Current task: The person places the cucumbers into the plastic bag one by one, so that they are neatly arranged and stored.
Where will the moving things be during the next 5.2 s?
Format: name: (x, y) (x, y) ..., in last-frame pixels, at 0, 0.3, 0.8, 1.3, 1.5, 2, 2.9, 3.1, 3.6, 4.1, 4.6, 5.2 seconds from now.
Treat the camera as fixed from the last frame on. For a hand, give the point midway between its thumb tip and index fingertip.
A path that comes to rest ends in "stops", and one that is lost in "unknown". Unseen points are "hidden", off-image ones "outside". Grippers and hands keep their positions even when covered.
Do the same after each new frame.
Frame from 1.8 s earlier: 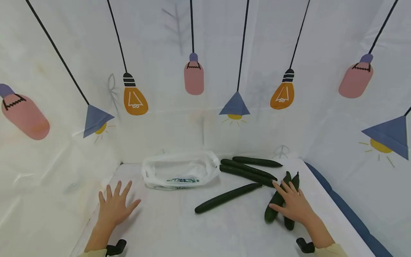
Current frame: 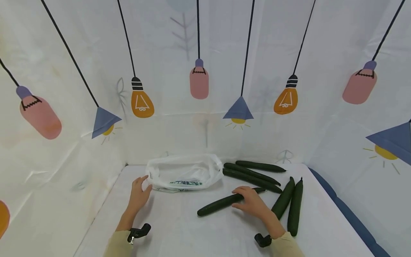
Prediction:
long dark green cucumber: (231, 200) (231, 200) (230, 200) (230, 200) (230, 200) (230, 200) (230, 199) (230, 199) (230, 199) (230, 201) (227, 200) (205, 183)
left hand: (147, 183) (147, 179) (147, 173) (149, 169) (151, 171) (147, 170) (154, 169) (154, 168) (154, 169) (155, 172) stops
right hand: (233, 202) (231, 203) (229, 205) (228, 206) (228, 206) (228, 205) (227, 205) (227, 205) (233, 203) (231, 204) (227, 202) (211, 185)

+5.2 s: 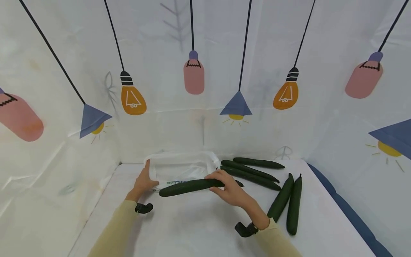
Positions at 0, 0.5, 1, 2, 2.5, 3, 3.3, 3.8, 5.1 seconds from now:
long dark green cucumber: (201, 184) (179, 169) (159, 153) (167, 156) (174, 158) (178, 162) (179, 162) (180, 163) (180, 167)
right hand: (207, 187) (186, 171) (167, 154) (170, 158) (177, 159) (180, 164) (180, 164) (180, 165) (181, 169)

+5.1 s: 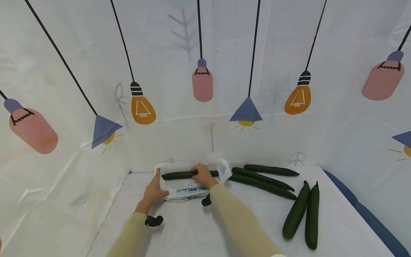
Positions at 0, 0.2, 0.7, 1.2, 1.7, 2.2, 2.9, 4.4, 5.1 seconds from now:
long dark green cucumber: (264, 185) (264, 185) (264, 185) (264, 185) (264, 185) (261, 184) (260, 185) (236, 155) (210, 153)
right hand: (190, 176) (191, 177) (190, 174) (211, 176) (253, 176) (265, 184) (264, 189) (243, 160) (220, 156)

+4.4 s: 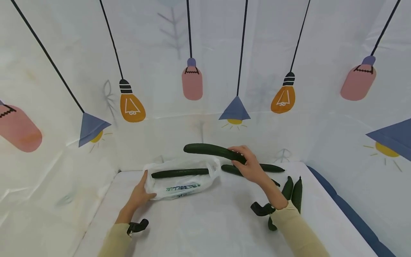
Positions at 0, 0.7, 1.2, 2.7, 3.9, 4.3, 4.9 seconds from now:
long dark green cucumber: (224, 152) (200, 149) (189, 153) (176, 168) (180, 172) (181, 175) (182, 175)
right hand: (231, 156) (209, 153) (198, 156) (180, 168) (182, 173) (183, 176) (183, 177)

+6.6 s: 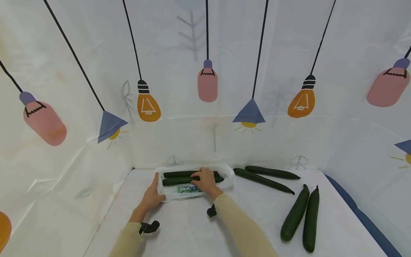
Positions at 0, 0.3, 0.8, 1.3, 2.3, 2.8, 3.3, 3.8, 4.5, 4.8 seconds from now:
long dark green cucumber: (265, 181) (265, 181) (265, 181) (265, 181) (265, 181) (264, 179) (265, 180) (264, 176) (263, 170) (253, 172)
right hand: (190, 182) (191, 182) (191, 181) (211, 187) (264, 176) (264, 178) (261, 181) (260, 177) (259, 170) (247, 174)

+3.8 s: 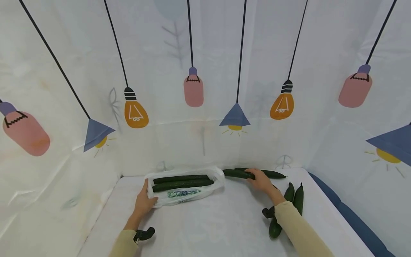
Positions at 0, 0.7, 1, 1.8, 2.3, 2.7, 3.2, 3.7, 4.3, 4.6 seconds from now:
long dark green cucumber: (252, 176) (249, 170) (239, 173) (212, 174) (192, 175) (181, 179) (178, 181) (180, 182) (182, 184) (182, 185)
right hand: (248, 177) (246, 170) (234, 175) (205, 176) (187, 178) (175, 181) (170, 184) (173, 184) (175, 187) (176, 188)

